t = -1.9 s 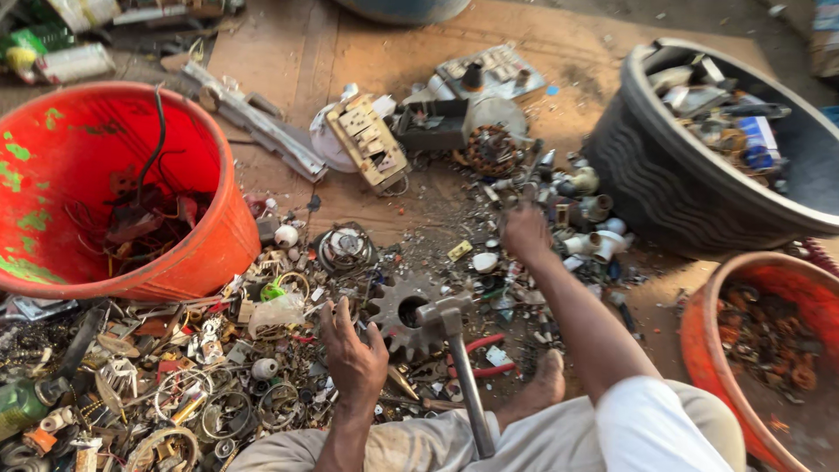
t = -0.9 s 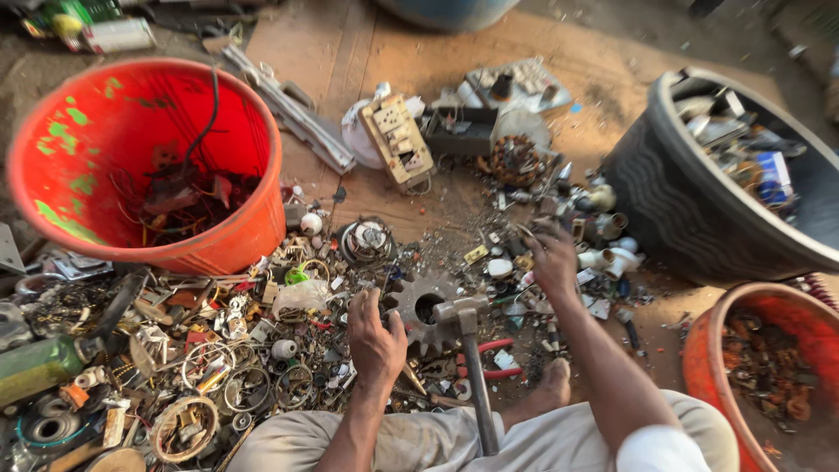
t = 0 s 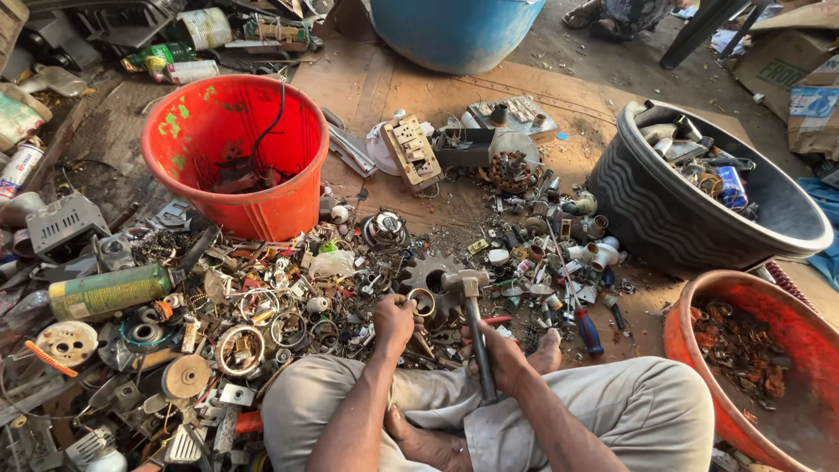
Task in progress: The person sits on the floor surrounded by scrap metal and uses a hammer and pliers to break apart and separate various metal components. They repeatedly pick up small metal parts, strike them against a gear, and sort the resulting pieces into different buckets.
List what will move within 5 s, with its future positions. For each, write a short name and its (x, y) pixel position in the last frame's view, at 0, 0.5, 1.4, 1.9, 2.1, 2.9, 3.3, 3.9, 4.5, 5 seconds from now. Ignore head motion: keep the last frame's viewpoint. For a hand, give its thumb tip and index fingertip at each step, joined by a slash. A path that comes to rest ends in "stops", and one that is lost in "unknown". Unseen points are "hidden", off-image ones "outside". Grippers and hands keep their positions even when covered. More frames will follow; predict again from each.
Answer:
metal hammer: (477, 330) (485, 308) (489, 327) (473, 352) (473, 351) (474, 351) (468, 353) (474, 348) stops
brass ring: (421, 302) (423, 299) (417, 291) (418, 287) (404, 261) (390, 255) (337, 263) (208, 284) stops
left hand: (414, 299)/(411, 300) (416, 297)/(411, 303) (407, 288)/(406, 287) (409, 287)/(407, 283) (395, 263)/(396, 264) (384, 241)/(378, 235) (367, 275)/(371, 275) (421, 259)/(412, 256) (420, 265)/(412, 265) (422, 264)/(415, 263)
right hand: (481, 321)/(464, 331) (479, 313)/(476, 312) (481, 323)/(473, 335) (457, 346)/(464, 354) (455, 349)/(461, 354) (454, 346)/(462, 348) (451, 348)/(462, 347) (646, 179)/(612, 149) (526, 235)/(534, 228) (543, 242)/(556, 237)

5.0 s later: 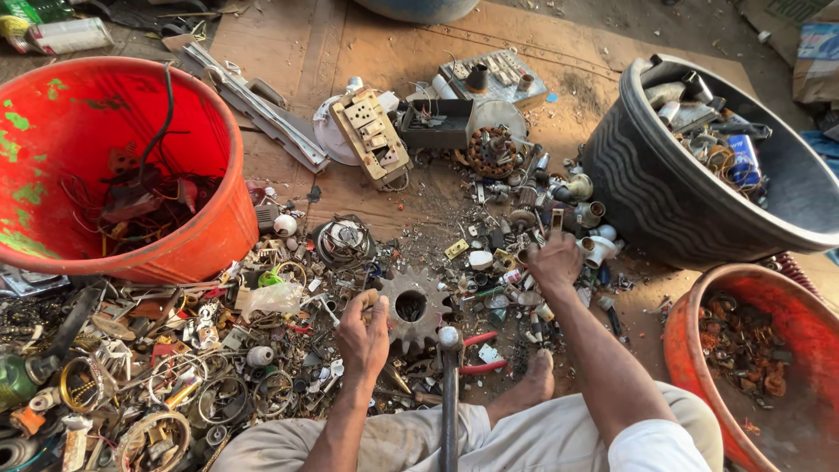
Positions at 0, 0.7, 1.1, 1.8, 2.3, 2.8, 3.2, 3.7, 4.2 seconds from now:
round white ceramic socket: hidden (494, 287) (452, 366) (460, 438) (452, 441) (450, 442) (450, 444) (456, 461) (461, 470)
left hand: (383, 299)/(376, 293) (407, 309)/(402, 294) (454, 389)/(463, 354) (464, 455)/(462, 432) (457, 447)/(451, 430) (451, 440)/(445, 422) (449, 434)/(450, 413) (446, 436)/(453, 424) (442, 438)/(457, 427)
right hand: (532, 246)/(547, 238) (516, 282)/(494, 278) (465, 350)/(449, 367) (465, 438)/(460, 444) (470, 453)/(470, 451) (467, 462)/(467, 454) (467, 449)/(473, 448) outside/(473, 462) outside

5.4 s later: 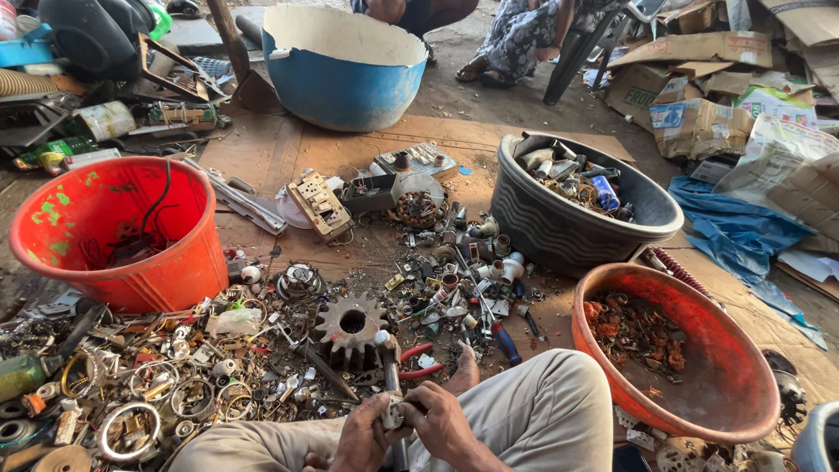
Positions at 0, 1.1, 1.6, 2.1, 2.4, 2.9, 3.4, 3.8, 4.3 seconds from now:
round white ceramic socket: (393, 414) (391, 409) (390, 405) (390, 406) (389, 408) (385, 399) stops
right hand: (404, 410)/(407, 401) (410, 389)/(409, 392) (402, 412)/(401, 408) (400, 411)/(406, 407) (400, 407)/(403, 399) (395, 398)/(396, 392) stops

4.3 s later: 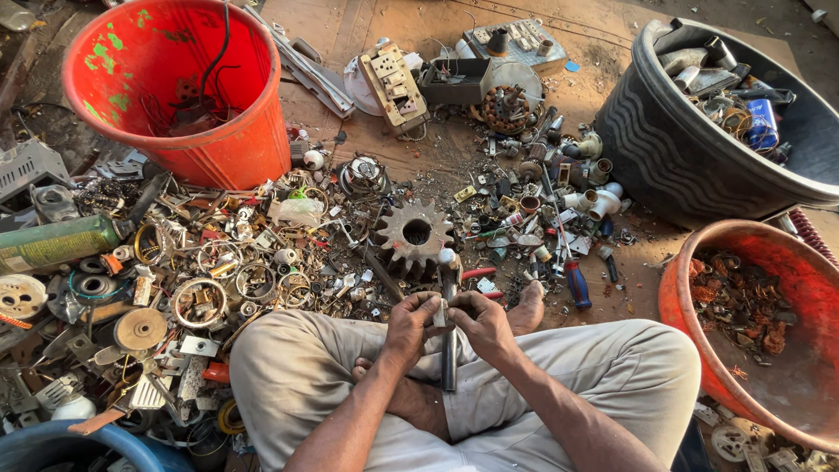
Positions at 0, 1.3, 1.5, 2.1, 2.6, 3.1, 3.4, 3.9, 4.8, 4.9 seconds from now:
round white ceramic socket: (440, 313) (447, 318) (441, 310) (431, 315) (432, 316) (431, 315) (430, 314) (419, 313) (378, 261) (377, 269)
left hand: (435, 299)/(443, 299) (452, 313)/(457, 305) (449, 305)/(444, 295) (433, 297)/(429, 309) (432, 295)/(430, 305) (431, 293)/(429, 298) (428, 293)/(428, 298) (410, 294)/(410, 292) (372, 260)/(378, 248) (373, 269)/(378, 253)
right hand: (451, 312)/(451, 306) (448, 331)/(450, 343) (448, 329)/(446, 328) (443, 318)/(444, 326) (442, 323)/(440, 319) (443, 314)/(443, 322) (451, 318)/(448, 311) (518, 291)/(515, 283) (557, 259)/(551, 246) (491, 293)/(486, 280)

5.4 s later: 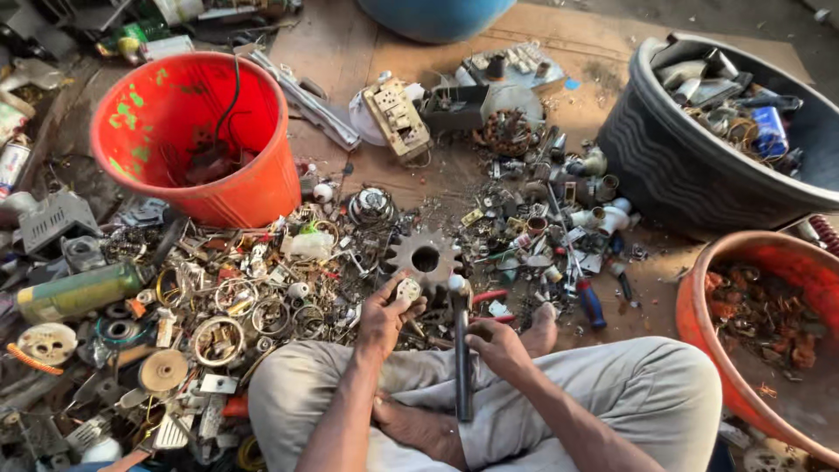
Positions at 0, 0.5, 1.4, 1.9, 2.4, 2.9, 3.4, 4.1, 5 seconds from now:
metal hammer: (461, 344) (464, 341) (480, 336) (453, 297) (458, 301) (480, 326) stops
round white ceramic socket: (409, 291) (404, 292) (415, 274) (412, 278) (414, 277) (411, 278) (441, 313) (438, 314) (426, 307)
left hand: (408, 297)/(407, 271) (408, 294)/(405, 272) (430, 286)/(407, 257) (425, 286)/(409, 265) (428, 287)/(407, 263) (422, 290)/(409, 263) (433, 312)/(447, 295) (444, 323)/(442, 301) (413, 302)/(425, 290)
right hand: (468, 338)/(467, 333) (465, 338)/(467, 331) (459, 320)/(467, 323) (442, 301)/(451, 285) (446, 302)/(455, 294) (466, 316)/(469, 321) (461, 300)/(446, 303) (450, 310)/(435, 313) (447, 312)/(427, 316)

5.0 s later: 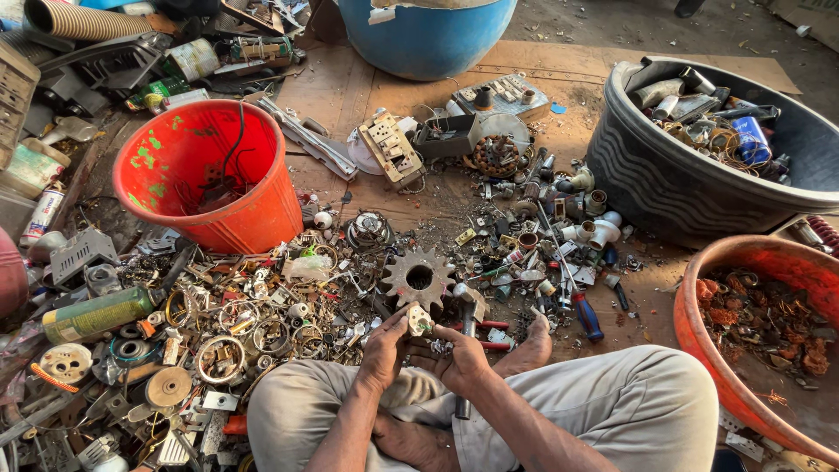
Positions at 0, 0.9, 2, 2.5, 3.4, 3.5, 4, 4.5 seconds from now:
round white ceramic socket: (418, 321) (408, 320) (420, 324) (412, 324) (406, 319) (406, 322) (288, 315) (272, 335)
left hand: (404, 317)/(417, 305) (392, 313)/(412, 310) (406, 317)/(416, 309) (396, 315)/(412, 309) (387, 310)/(404, 315) (392, 310)/(403, 314) (296, 305)/(275, 299) (427, 325)/(426, 313)
right hand: (439, 326)/(420, 331) (434, 328)/(419, 337) (438, 330)/(432, 330) (444, 331)/(439, 330) (446, 331)/(444, 330) (449, 329)/(446, 329) (473, 305)/(437, 309) (470, 306)/(433, 311)

